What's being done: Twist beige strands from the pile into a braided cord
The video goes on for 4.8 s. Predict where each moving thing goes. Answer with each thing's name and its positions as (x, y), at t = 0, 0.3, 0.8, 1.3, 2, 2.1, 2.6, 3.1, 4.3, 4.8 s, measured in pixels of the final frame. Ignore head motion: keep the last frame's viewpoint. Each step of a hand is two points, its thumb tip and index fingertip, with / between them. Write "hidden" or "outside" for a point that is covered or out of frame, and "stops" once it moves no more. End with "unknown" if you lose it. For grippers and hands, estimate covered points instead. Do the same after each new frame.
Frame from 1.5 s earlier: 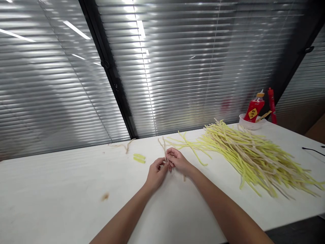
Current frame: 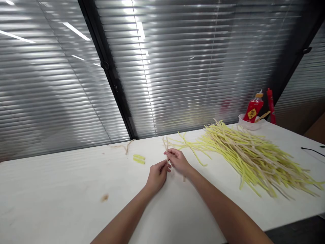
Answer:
beige pipe cleaner: (168, 156) (168, 156) (163, 162) (164, 165) (162, 164) (162, 164) (162, 168) (161, 165) (163, 163) (162, 162)
left hand: (169, 165)/(172, 166) (170, 165)/(172, 162) (160, 156)/(163, 153) (159, 156)/(160, 155) (156, 155)/(155, 156) (156, 155)/(155, 157) (158, 156)/(156, 159) (159, 157)/(158, 158) (163, 159)/(162, 161) (162, 158)/(161, 160)
right hand: (166, 153)/(165, 155) (166, 153)/(166, 156) (163, 162)/(165, 167) (162, 164)/(164, 170) (163, 161)/(159, 157) (163, 163)/(159, 159) (164, 169)/(158, 166) (162, 170)/(160, 167) (163, 167)/(166, 168) (163, 162)/(165, 167)

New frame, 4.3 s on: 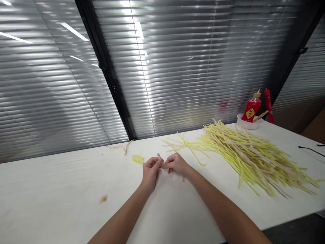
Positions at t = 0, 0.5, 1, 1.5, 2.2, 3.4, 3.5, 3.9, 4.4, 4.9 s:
beige pipe cleaner: (161, 163) (161, 162) (155, 160) (153, 160) (155, 161) (156, 165) (156, 166) (158, 170) (159, 171) (156, 173)
left hand: (162, 160)/(161, 161) (161, 159)/(160, 161) (158, 158)/(159, 160) (158, 158)/(159, 159) (158, 158)/(158, 160) (155, 157)/(157, 156) (156, 157)/(158, 157) (160, 159)/(158, 162) (160, 160)/(158, 164) (154, 156)/(158, 154)
right hand: (162, 167)/(165, 168) (162, 162)/(165, 168) (159, 161)/(161, 163) (159, 163)/(159, 162) (160, 166)/(158, 168) (161, 169)/(160, 169) (161, 170)/(160, 170) (162, 174)/(161, 173) (164, 176)/(162, 175) (173, 148)/(171, 148)

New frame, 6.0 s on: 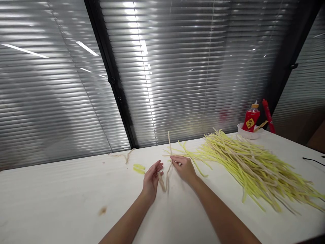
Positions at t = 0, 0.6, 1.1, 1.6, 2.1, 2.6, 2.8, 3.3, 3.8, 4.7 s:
beige pipe cleaner: (171, 163) (165, 166) (165, 173) (164, 172) (164, 172) (163, 174) (163, 172) (162, 168) (160, 167) (159, 168)
left hand: (155, 165)/(160, 161) (161, 167)/(161, 162) (160, 166)/(158, 163) (159, 166)/(158, 165) (160, 166)/(159, 165) (161, 167)/(160, 165) (162, 168)/(161, 166) (165, 173)/(163, 165) (163, 169)/(164, 169) (161, 168)/(162, 168)
right hand: (174, 161)/(169, 157) (166, 171)/(164, 167) (165, 177)/(163, 172) (166, 177)/(162, 171) (166, 178)/(162, 171) (167, 177)/(163, 175) (167, 178)/(164, 177) (166, 174)/(165, 175) (164, 174)/(164, 176) (165, 172)/(163, 174)

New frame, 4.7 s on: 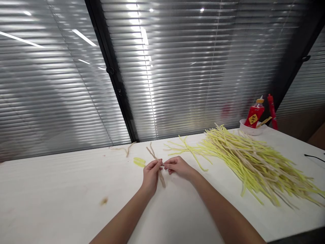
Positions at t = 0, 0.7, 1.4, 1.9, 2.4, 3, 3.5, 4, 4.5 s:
beige pipe cleaner: (159, 161) (157, 160) (161, 161) (163, 164) stops
left hand: (162, 161)/(162, 161) (157, 159)/(156, 159) (160, 160)/(161, 162) (162, 162)/(164, 166) (166, 164)/(169, 168) (168, 166)/(170, 170) (168, 164)/(169, 172) (168, 166)/(170, 176) (167, 163)/(172, 171)
right hand: (165, 165)/(163, 167) (167, 162)/(166, 161) (169, 159)/(166, 155) (166, 160)/(164, 158) (166, 159)/(164, 159) (166, 160)/(165, 164) (165, 160)/(166, 163) (165, 162)/(162, 164) (167, 160)/(167, 163)

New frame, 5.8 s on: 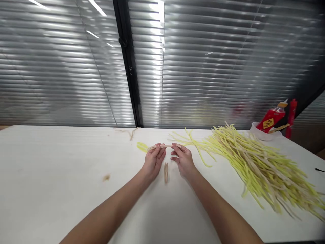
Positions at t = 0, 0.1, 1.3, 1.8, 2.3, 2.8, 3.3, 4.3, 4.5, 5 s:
beige pipe cleaner: (167, 146) (167, 145) (169, 150) (172, 148) (172, 148) (170, 150) (173, 149) (170, 149) (169, 150) (173, 151)
left hand: (160, 146)/(159, 144) (160, 146)/(159, 144) (166, 156)/(166, 161) (146, 153)/(154, 152) (97, 162)/(105, 161) (82, 153)/(89, 150) (177, 154)/(177, 158) (171, 152)/(173, 158) (169, 150)/(174, 155) (172, 154)/(174, 153)
right hand: (174, 146)/(173, 144) (174, 146)/(173, 144) (175, 146)/(173, 145) (183, 141)/(182, 141) (182, 142)/(181, 143) (177, 144)/(177, 144) (175, 147)/(175, 144) (176, 145)/(176, 149) (176, 145)/(174, 147) (179, 143)/(179, 144)

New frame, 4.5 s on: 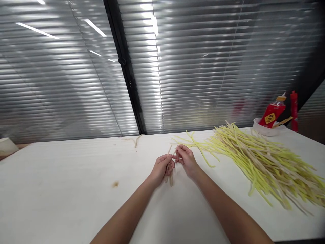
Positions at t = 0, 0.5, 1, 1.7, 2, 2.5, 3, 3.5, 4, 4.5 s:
beige pipe cleaner: (172, 153) (175, 154) (178, 166) (167, 152) stops
left hand: (172, 153)/(176, 158) (174, 157)/(176, 156) (178, 164)/(176, 164) (170, 154)/(166, 154) (170, 155)/(166, 155) (167, 152)/(164, 152) (168, 154)/(166, 155) (168, 156)/(168, 155) (166, 154)/(164, 154) (150, 146)/(153, 144)
right hand: (177, 148)/(177, 150) (180, 145)/(180, 147) (188, 141)/(188, 142) (170, 157)/(169, 155) (170, 155)/(170, 155) (171, 153)/(171, 154) (170, 156)/(169, 155) (171, 155)/(170, 155) (171, 154)/(171, 154) (191, 142)/(189, 142)

